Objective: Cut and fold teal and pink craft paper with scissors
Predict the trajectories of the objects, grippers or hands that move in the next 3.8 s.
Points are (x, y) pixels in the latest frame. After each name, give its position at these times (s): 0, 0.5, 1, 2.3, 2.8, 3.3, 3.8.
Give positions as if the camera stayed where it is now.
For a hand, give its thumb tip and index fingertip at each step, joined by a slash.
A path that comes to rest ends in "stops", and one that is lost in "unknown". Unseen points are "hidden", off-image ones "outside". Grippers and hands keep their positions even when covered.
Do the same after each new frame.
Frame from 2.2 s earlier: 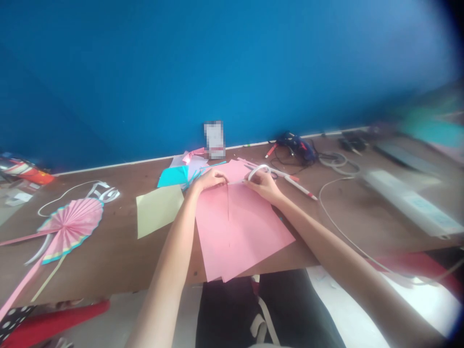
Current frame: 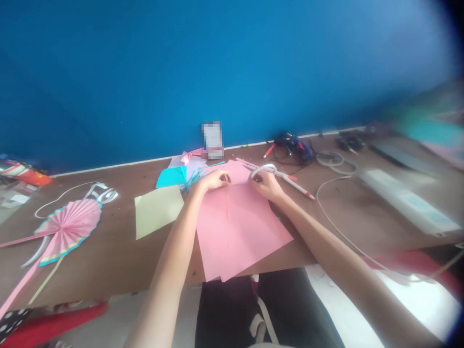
white tape roll: (264, 171) (269, 169) (270, 167) (274, 167) (273, 167) (277, 167) (281, 171)
right hand: (252, 181)/(251, 182) (254, 175)/(255, 179) (255, 172)/(261, 180) (260, 169)/(261, 175) (258, 175)/(257, 174) (260, 176)/(260, 177) (262, 178)/(264, 181)

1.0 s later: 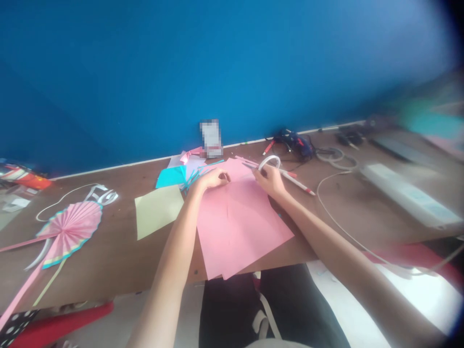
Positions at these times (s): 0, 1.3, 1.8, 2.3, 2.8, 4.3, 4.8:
white tape roll: (270, 164) (273, 164) (273, 164) (276, 164) (280, 168) (283, 168) (284, 169)
small pink paper sheet: (252, 213) (252, 214) (252, 215) (253, 214) (253, 213) (268, 210) (267, 214)
left hand: (227, 183)/(230, 183) (225, 182)/(229, 182) (233, 184)/(228, 182) (230, 184)/(238, 182) (230, 184)/(237, 183) (254, 189)/(255, 177) (254, 190)/(256, 177)
right hand: (255, 169)/(260, 177) (259, 167)/(260, 173) (257, 172)/(256, 172) (259, 173)/(260, 174) (262, 176)/(264, 178) (265, 172)/(265, 175) (266, 173)/(267, 175)

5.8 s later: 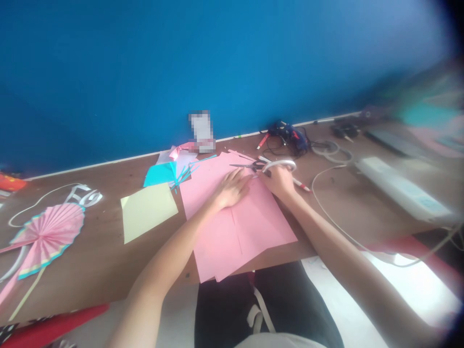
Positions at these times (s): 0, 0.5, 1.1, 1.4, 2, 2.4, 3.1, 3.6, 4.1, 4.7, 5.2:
left hand: (248, 188)/(251, 176) (248, 188)/(250, 178) (248, 188)/(248, 179) (248, 189)/(248, 179) (248, 189)/(249, 179) (248, 188)/(253, 178) (249, 189)/(253, 176) (246, 193)/(240, 180) (238, 193)/(236, 181) (242, 194)/(241, 188) (254, 184)/(251, 175)

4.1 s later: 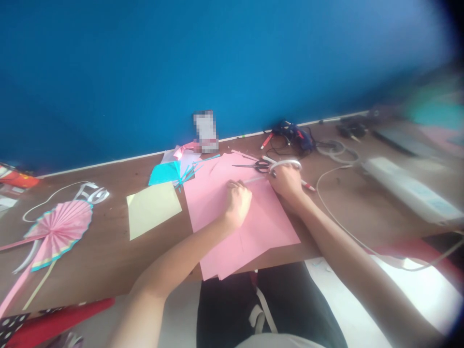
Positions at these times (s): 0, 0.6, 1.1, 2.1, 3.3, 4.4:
white tape roll: (285, 165) (285, 162) (277, 164) (272, 169) (272, 173) (283, 168)
small pink paper sheet: (265, 215) (266, 214) (262, 219) (260, 225) (262, 222) (264, 219)
left hand: (242, 192)/(240, 180) (246, 193)/(244, 187) (257, 184)/(255, 175) (253, 183)/(251, 187) (251, 177)/(248, 183) (242, 175)/(241, 180)
right hand: (270, 174)/(271, 174) (266, 168)/(266, 171) (261, 170)/(259, 171) (258, 181)/(258, 181) (253, 183)/(254, 184) (282, 158)/(278, 164)

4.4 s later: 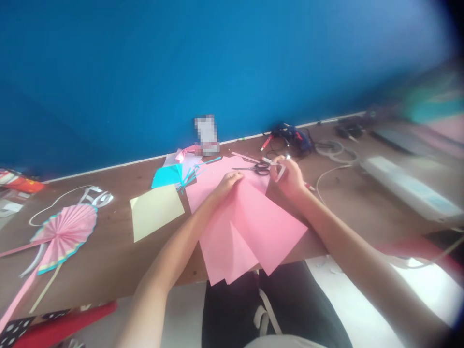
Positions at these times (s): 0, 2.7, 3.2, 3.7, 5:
small pink paper sheet: (266, 219) (290, 196) (255, 155) (264, 147) (277, 150)
left hand: (243, 176)/(243, 181) (252, 179)/(255, 179) (240, 171)/(238, 168) (248, 177)/(248, 174) (250, 180)/(248, 171)

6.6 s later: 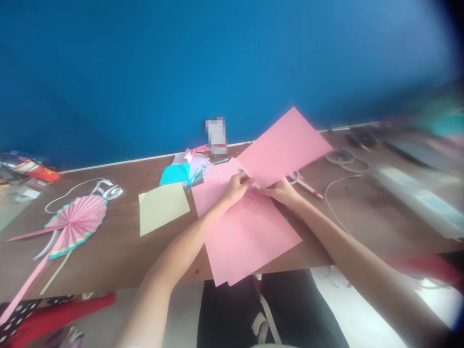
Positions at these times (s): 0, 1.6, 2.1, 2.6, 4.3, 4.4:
small pink paper sheet: (284, 149) (282, 183) (267, 189) (266, 163) hidden (282, 160)

